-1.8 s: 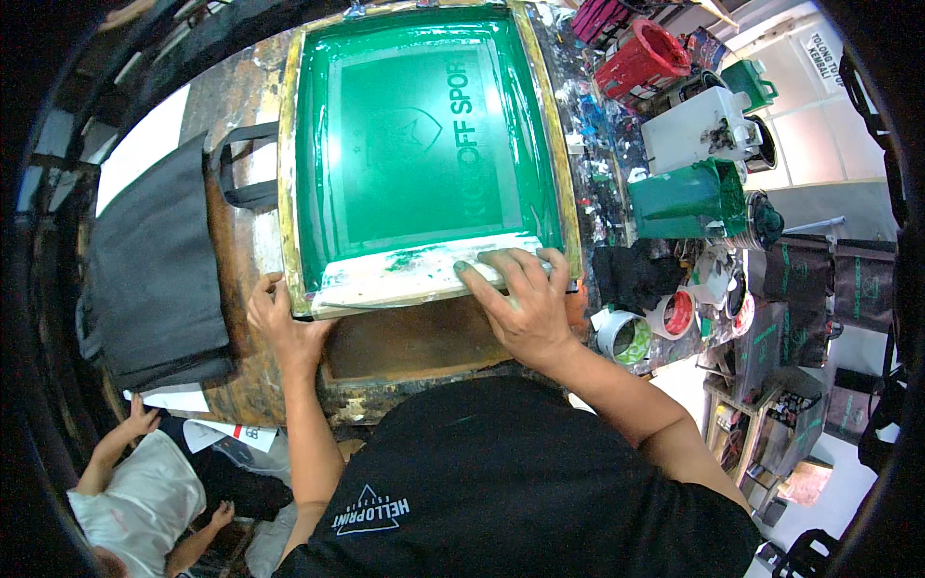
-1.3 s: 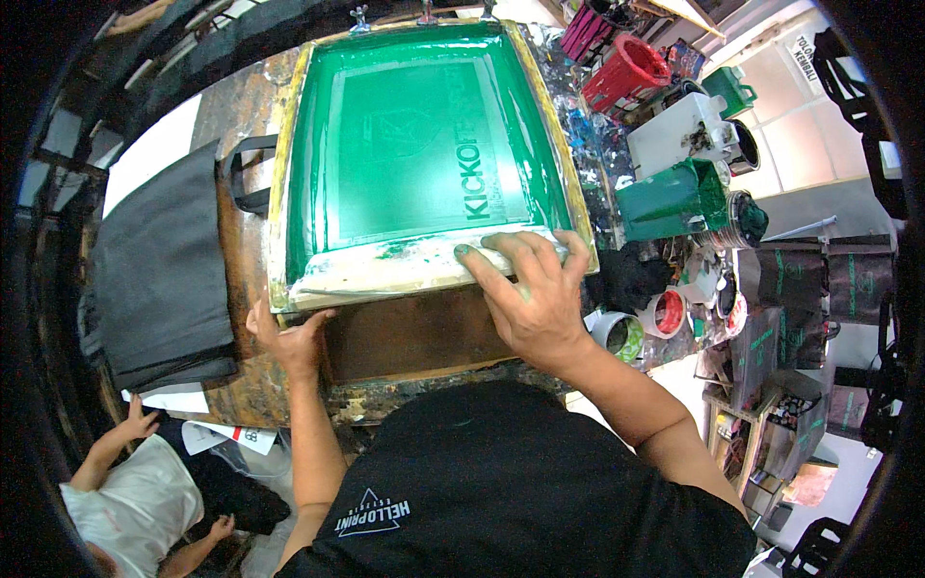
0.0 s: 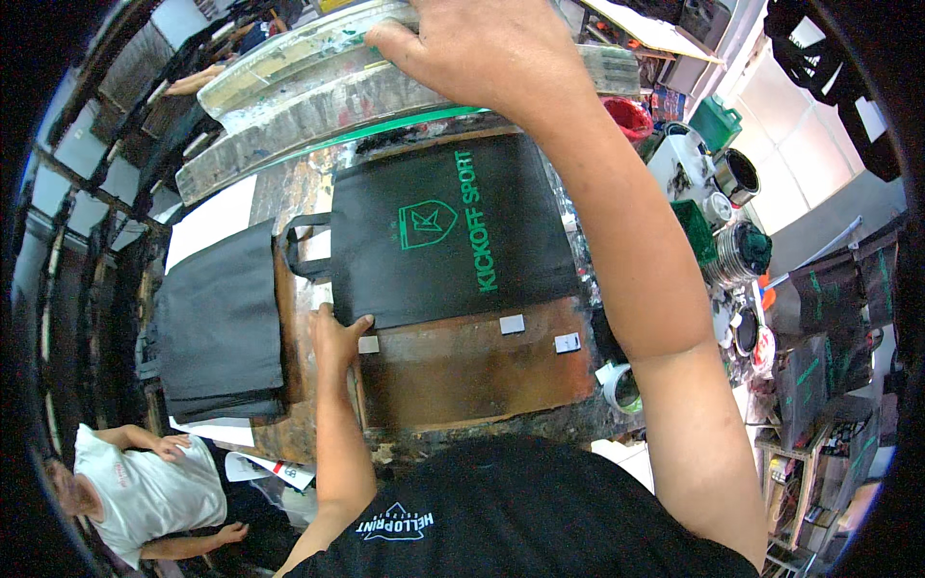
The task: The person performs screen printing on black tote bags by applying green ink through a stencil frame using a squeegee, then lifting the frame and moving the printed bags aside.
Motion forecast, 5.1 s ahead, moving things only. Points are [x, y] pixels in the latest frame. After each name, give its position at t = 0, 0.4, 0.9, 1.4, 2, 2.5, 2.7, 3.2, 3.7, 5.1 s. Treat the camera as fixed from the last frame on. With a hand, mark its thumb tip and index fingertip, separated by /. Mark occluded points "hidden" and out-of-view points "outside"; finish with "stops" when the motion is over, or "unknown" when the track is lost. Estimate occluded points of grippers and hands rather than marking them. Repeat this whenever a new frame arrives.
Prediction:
wooden screen printing frame with green ink: [390, 101] [388, 101] [400, 99] [383, 105] [394, 121] [396, 123] [391, 121] [390, 115] [394, 120] [386, 107]
wooden squeegee: [354, 46] [354, 47] [337, 60] [332, 54] [331, 65] [336, 67] [327, 70] [330, 66] [330, 74] [302, 96]
black tote bag: [451, 228] [438, 235] [281, 332] outside outside outside hidden hidden hidden hidden
black tote bag: [220, 318] [220, 318] [220, 318] [220, 318] [206, 323] [206, 326] [181, 338] [260, 293] [420, 253] [424, 248]
left hand: [363, 321]/[329, 310] [326, 266]/[318, 258] [187, 398]/[179, 388] [304, 304]/[300, 303] [243, 309]/[244, 314] [245, 301]/[239, 310] [195, 286]/[194, 296] [346, 246]/[336, 248] [513, 278]/[506, 253] [489, 348]/[468, 295]
right hand: [383, 16]/outside [392, 20]/outside [419, 15]/[443, 13] [420, 30]/outside [401, 49]/[424, 9] [406, 54]/[427, 14] [404, 54]/[422, 12] [405, 46]/[420, 3] [400, 41]/[433, 28] [387, 32]/[426, 24]

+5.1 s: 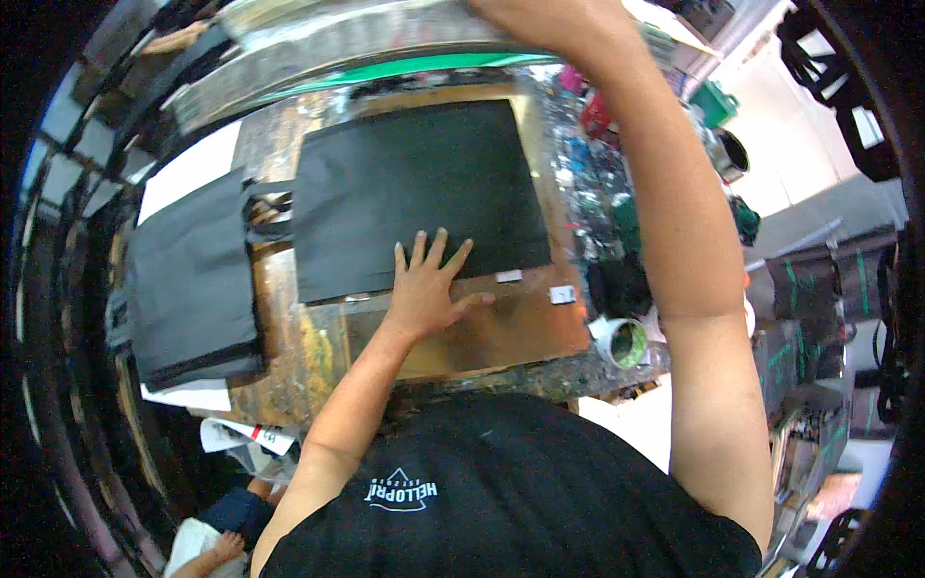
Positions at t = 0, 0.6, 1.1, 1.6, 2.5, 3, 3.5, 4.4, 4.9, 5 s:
wooden screen printing frame with green ink: [405, 43] [416, 47] [401, 78] [428, 161] [439, 185] [444, 191] [444, 182] stops
wooden squeegee: [340, 7] [322, 1] [383, 9] [436, 206] [432, 178] [418, 87] [418, 77] [430, 107] [442, 217] [446, 242]
black tote bag: [416, 195] [445, 188] [297, 197] stops
left hand: [484, 297]/[464, 243] [521, 306]/[498, 238] [340, 179]/[255, 163] [389, 304]/[319, 265] [381, 321]/[319, 285] [381, 336]/[319, 301] [382, 282]/[328, 226] [417, 119]/[371, 116] [428, 233]/[378, 225] [433, 259]/[380, 252]
right hand: outside outside [498, 18]/outside [500, 229]/[483, 180] [488, 188]/[472, 156] [457, 90]/[442, 59] [461, 84]/[448, 52] [477, 114]/[472, 101] [500, 216]/[492, 204] [507, 244]/[499, 228]

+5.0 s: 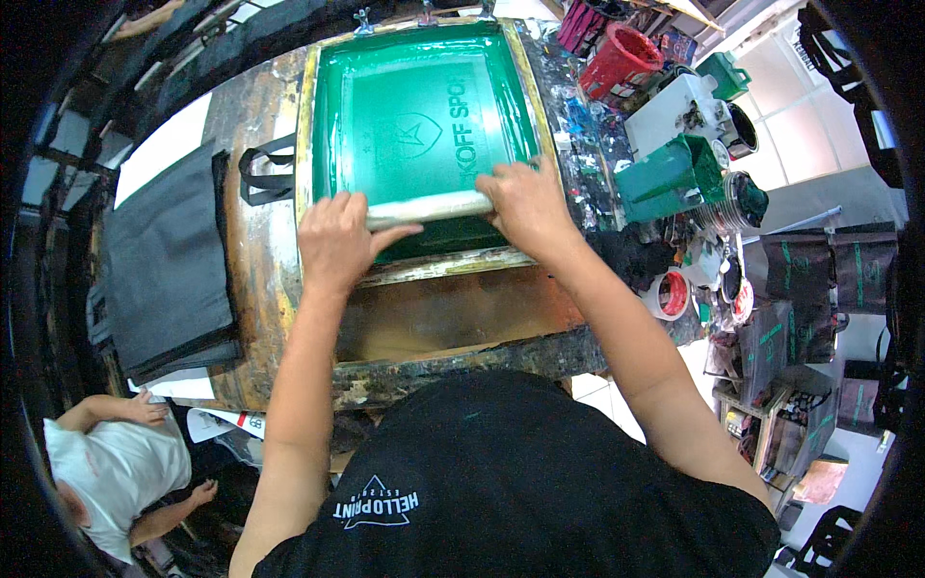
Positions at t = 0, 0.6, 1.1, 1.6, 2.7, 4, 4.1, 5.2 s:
wooden screen printing frame with green ink: [426, 144] [426, 144] [425, 159] [422, 127] outside outside outside [347, 6]
wooden squeegee: [429, 210] [429, 249] [428, 255] [411, 179] outside outside outside outside
black tote bag: [269, 171] [269, 171] [269, 171] hidden [428, 138] [217, 325] stops
black tote bag: [168, 260] [168, 260] [168, 260] [168, 260] [168, 260] [168, 260] [168, 260] [129, 284]
left hand: [415, 228]/[357, 224] [412, 278]/[369, 243] [337, 302]/[299, 281] [280, 247]/[237, 230] [330, 231]/[277, 200] [159, 322]/[150, 321] [176, 299]/[168, 297] [149, 241]/[149, 253]
right hand: [497, 209]/[488, 192] [494, 259]/[485, 226] [487, 271]/[467, 245] [488, 195]/[471, 141] outside outside outside outside

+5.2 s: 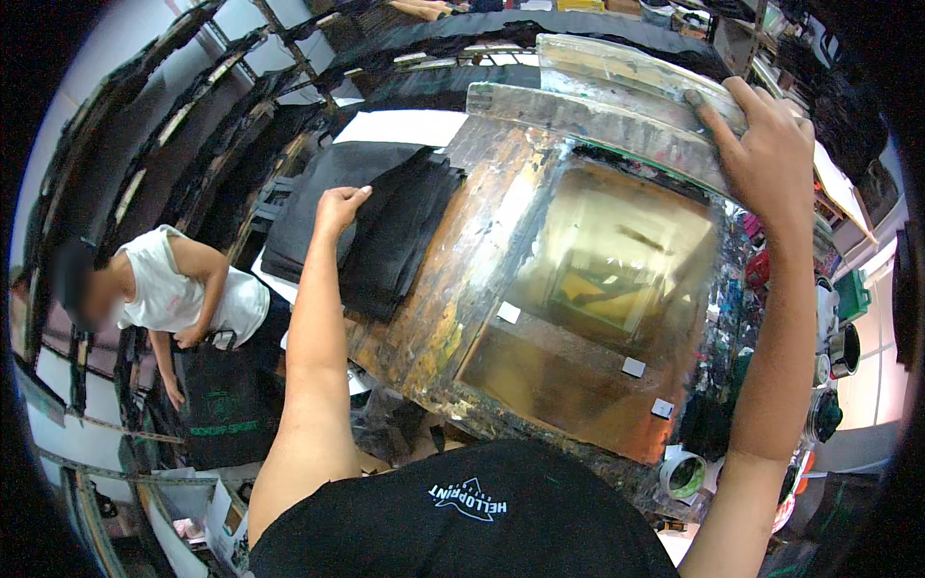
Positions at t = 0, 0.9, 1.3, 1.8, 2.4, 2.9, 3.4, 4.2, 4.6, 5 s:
wooden screen printing frame with green ink: [614, 127] [625, 128] [618, 131] [630, 133] [628, 135] [623, 132] [633, 140] [650, 158] [658, 167] [624, 143]
wooden squeegee: [643, 75] [650, 76] [647, 79] [650, 75] [647, 82] [636, 91] [600, 77] hidden hidden [591, 91]
black tote bag: [330, 202] [540, 252] [532, 271] [532, 271] [532, 271] [557, 276] [622, 271] [610, 270] [609, 266] [619, 270]
black tote bag: [397, 231] [397, 231] [397, 231] [346, 213] [344, 203] [367, 212] stops
left hand: [371, 188]/[362, 195] [650, 322]/[646, 319] [488, 249]/[491, 243] [423, 208]/[413, 213] [209, 183]/[203, 196] [564, 348]/[583, 318] [637, 340]/[649, 301] [586, 320]/[576, 268] [607, 378]/[613, 317] [603, 395]/[613, 335]
right hand: [709, 106]/[733, 88] [711, 110]/[736, 90] [709, 108]/[736, 87] [712, 110]/[739, 91] [714, 113]/[738, 93] [701, 103]/[737, 118] [692, 93]/[725, 111] unknown

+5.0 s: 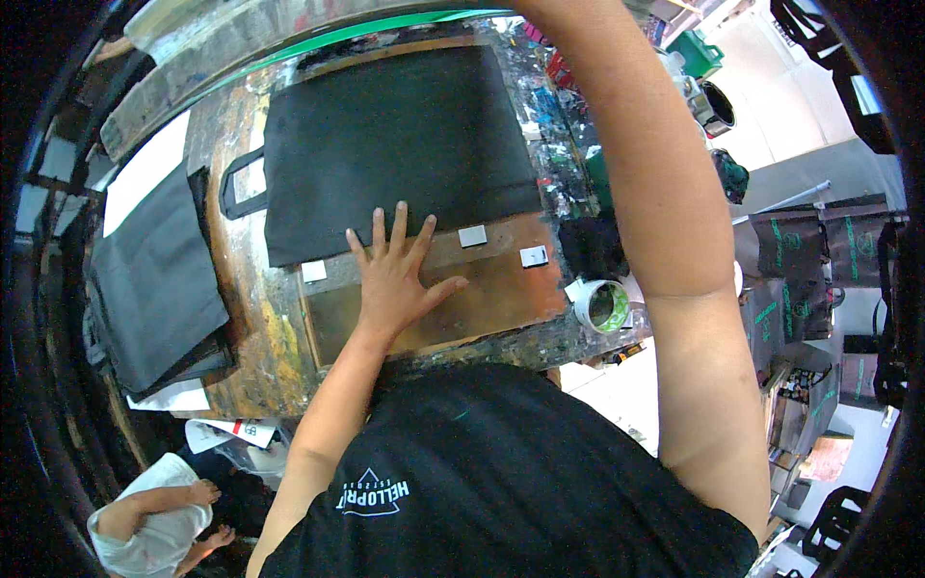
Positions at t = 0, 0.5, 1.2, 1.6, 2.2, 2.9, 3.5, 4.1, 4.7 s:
wooden screen printing frame with green ink: [318, 29] [324, 28] [385, 138] [395, 149] stops
wooden squeegee: [188, 17] outside [381, 180] [383, 203] [366, 49] [361, 43] [372, 87] [389, 203] [401, 251]
black tote bag: [397, 152] [241, 184] stops
left hand: [461, 283]/[430, 220] [367, 221]/[316, 180] [337, 291]/[274, 269] [335, 303]/[280, 278] [339, 308]/[282, 291] [354, 57]/[318, 37] [362, 97]/[317, 98] [381, 216]/[329, 218] [333, 299]/[269, 256]
right hand: outside outside [467, 197]/[445, 149] [462, 203]/[435, 166] [414, 51]/[397, 20] [414, 40]/[394, 23] [421, 79]/[404, 64] [453, 204]/[433, 176] [459, 255]/[429, 236]

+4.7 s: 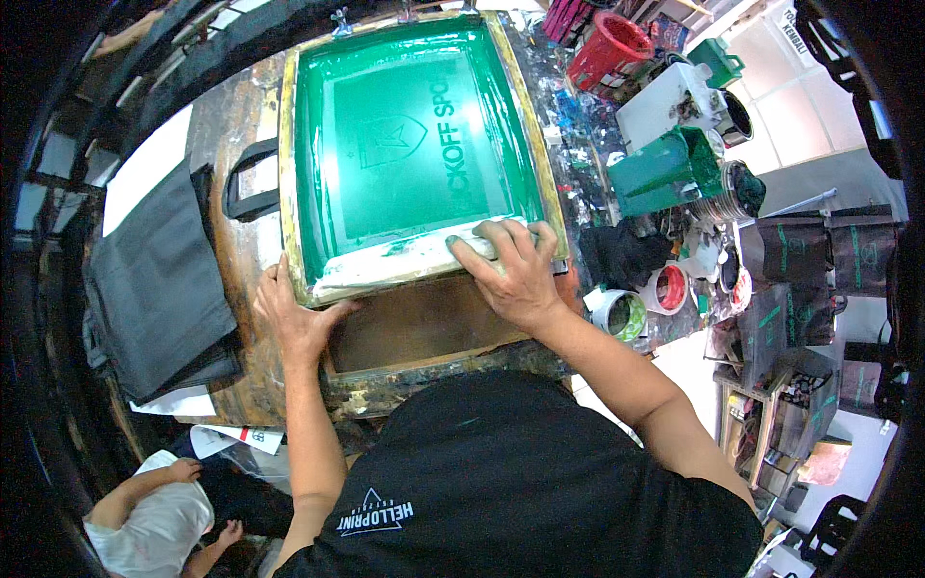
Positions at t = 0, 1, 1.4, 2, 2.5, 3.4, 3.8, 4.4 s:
wooden screen printing frame with green ink: [416, 152] [372, 70] outside outside outside outside [308, 8] outside
wooden squeegee: [422, 257] [337, 19] outside outside outside outside outside outside
black tote bag: [252, 181] [252, 181] [416, 141] [342, 167] [183, 332] [236, 521] stops
black tote bag: [162, 277] [162, 277] [162, 277] [162, 277] [162, 277] [156, 298] [214, 252] [366, 157]
left hand: [346, 302]/[278, 257] [193, 191]/[145, 185] [315, 247]/[276, 249] [169, 230]/[163, 216] [121, 426]/[115, 433] [224, 271]/[202, 279] [306, 199]/[292, 203] [404, 225]/[359, 180]
right hand: [481, 262]/[452, 242] outside outside unknown

